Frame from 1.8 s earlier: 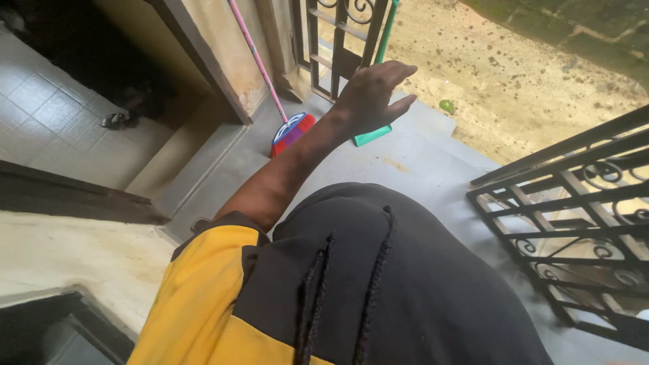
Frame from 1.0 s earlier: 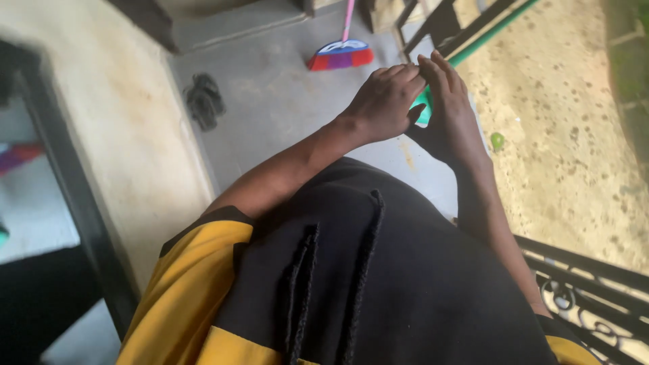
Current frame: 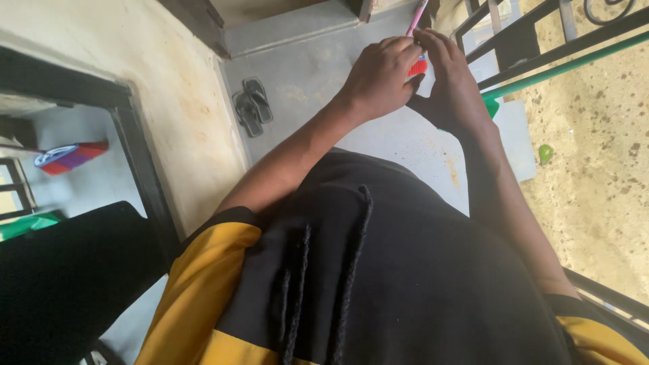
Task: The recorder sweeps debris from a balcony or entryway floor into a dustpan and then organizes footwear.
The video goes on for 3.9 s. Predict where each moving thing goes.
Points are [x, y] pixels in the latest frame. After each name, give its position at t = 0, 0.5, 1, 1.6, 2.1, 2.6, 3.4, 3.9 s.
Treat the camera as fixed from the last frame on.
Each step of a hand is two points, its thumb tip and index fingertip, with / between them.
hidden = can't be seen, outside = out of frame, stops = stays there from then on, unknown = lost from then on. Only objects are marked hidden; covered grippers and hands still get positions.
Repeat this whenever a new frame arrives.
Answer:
pink-handled broom with red and purple bristles: [418, 16] [418, 16] outside outside [291, 80] [294, 131] [350, 96] [368, 88]
left hand: [417, 76]/[419, 52] outside outside outside [339, 18]/[297, 54] [290, 154]/[265, 172] [397, 107]/[357, 112] [450, 67]/[397, 59]
right hand: [408, 97]/[418, 32] outside outside outside [305, 47]/[322, 44] [287, 120]/[302, 116] [345, 77]/[358, 76] [369, 60]/[383, 63]

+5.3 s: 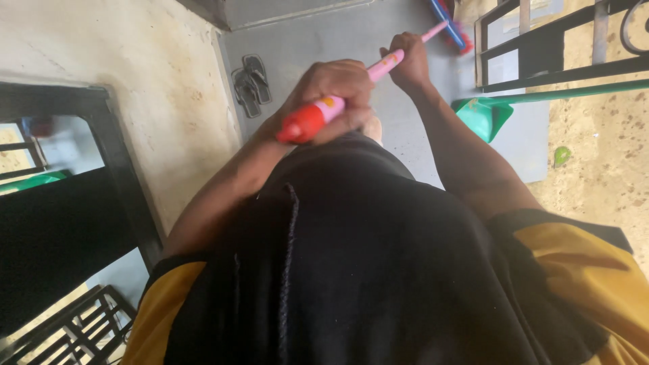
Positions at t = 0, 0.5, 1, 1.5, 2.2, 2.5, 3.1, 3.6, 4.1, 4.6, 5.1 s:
pink-handled broom with red and purple bristles: [385, 65] [323, 106] [283, 141] [250, 159] [229, 197] [220, 157] [214, 171] [223, 172] [273, 151] [342, 116] [401, 74]
left hand: [361, 112]/[342, 111] [301, 200]/[259, 191] [282, 212]/[243, 217] [266, 252]/[222, 265] [228, 314]/[182, 329] [235, 245]/[203, 261] [231, 253]/[197, 269] [227, 265]/[187, 275] [281, 306]/[226, 279] [356, 223]/[312, 195] [443, 125]/[400, 101]
right hand: [377, 54]/[392, 57] [326, 91]/[343, 89] [289, 124]/[305, 116] [262, 145]/[272, 134] [239, 168]/[251, 159] [231, 142]/[239, 131] [222, 154]/[231, 144] [243, 149]/[249, 139] [286, 134]/[295, 127] [340, 109]/[350, 105] [378, 80]/[389, 80]

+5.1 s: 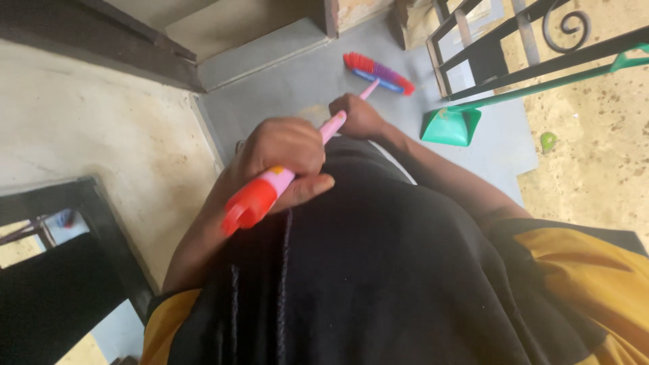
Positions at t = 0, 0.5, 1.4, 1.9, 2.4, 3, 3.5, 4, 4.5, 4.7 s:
pink-handled broom with red and purple bristles: [333, 125] [303, 149] [302, 100] [314, 46] outside outside outside [381, 79] stops
left hand: [331, 189]/[299, 171] [235, 273]/[208, 244] [213, 168]/[201, 144] outside outside outside outside outside/[332, 1] [267, 76]/[288, 80] [254, 102]/[274, 105]
right hand: [330, 123]/[340, 120] [295, 148]/[309, 147] [289, 104]/[303, 108] [291, 31]/[304, 32] outside outside outside [309, 56]/[319, 66] [248, 118]/[252, 124] [227, 128]/[230, 132]

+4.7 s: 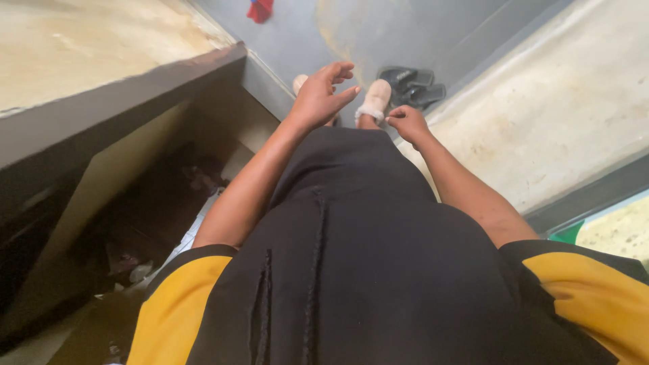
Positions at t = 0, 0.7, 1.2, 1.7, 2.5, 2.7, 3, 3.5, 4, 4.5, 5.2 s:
black flip-flop: [406, 77] [406, 77] [406, 77] [406, 77] [406, 77] [406, 77] [394, 69] [391, 68] [387, 70] [393, 46] [386, 18]
black flip-flop: [421, 96] [421, 96] [421, 96] [421, 96] [422, 93] [425, 87] [419, 76] [417, 71] [413, 69] [416, 38] [402, 26]
left hand: [357, 90]/[350, 64] [397, 90]/[393, 71] [409, 71]/[408, 54] [409, 62]/[410, 48] [400, 56]/[399, 43] [398, 56]/[396, 44] [392, 54]/[391, 43] [389, 52]/[387, 39] [389, 52]/[387, 39] [389, 51]/[386, 38] [378, 58]/[391, 36]
right hand: [387, 119]/[390, 115] [419, 125]/[421, 124] [399, 102]/[405, 99] [397, 97]/[407, 94] [386, 97]/[394, 91] [388, 95]/[393, 90] [392, 91]/[390, 86] [395, 84]/[391, 85] [395, 85]/[390, 85] [399, 66]/[396, 62] [378, 61]/[382, 56]

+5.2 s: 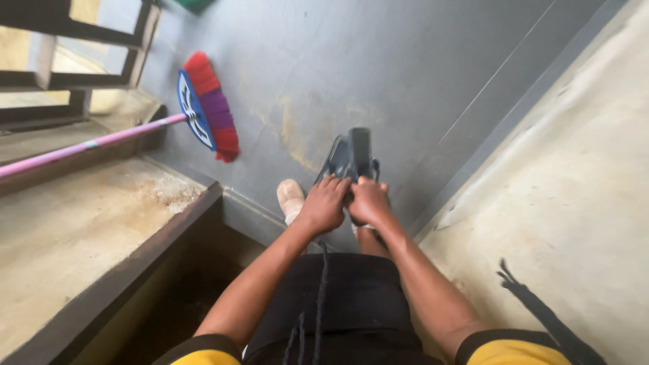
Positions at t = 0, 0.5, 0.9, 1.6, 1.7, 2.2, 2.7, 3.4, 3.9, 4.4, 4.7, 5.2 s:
black flip-flop: [336, 164] [305, 173] [261, 178] [194, 52] [166, 44] [157, 33] [205, 74] [332, 87] [482, 10] outside stops
black flip-flop: [362, 157] [346, 155] [328, 134] [351, 29] outside outside [231, 92] [370, 138] [494, 55] outside stops
left hand: [339, 204]/[348, 178] [320, 287]/[321, 243] outside unknown
right hand: [345, 199]/[349, 191] [327, 266]/[330, 251] outside unknown

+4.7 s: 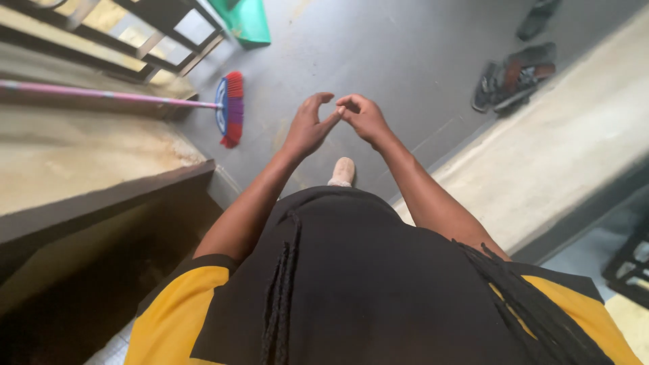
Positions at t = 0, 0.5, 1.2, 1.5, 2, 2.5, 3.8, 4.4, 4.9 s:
pink-handled broom with red and purple bristles: [122, 96] [122, 96] [49, 79] [66, 109] [87, 168] [267, 163] [268, 152] [196, 154] [191, 197]
left hand: [342, 113]/[331, 98] [119, 138]/[105, 129] [19, 148]/outside outside outside outside [27, 238]/[50, 239] [46, 265]/[57, 268] outside/[13, 278]
right hand: [339, 110]/[338, 105] [145, 141]/[152, 133] outside/[0, 95] [22, 136]/[31, 129] [68, 188]/[84, 184] [249, 179]/[259, 189] [178, 143]/[190, 147] [175, 160]/[190, 164] [200, 216]/[208, 218]

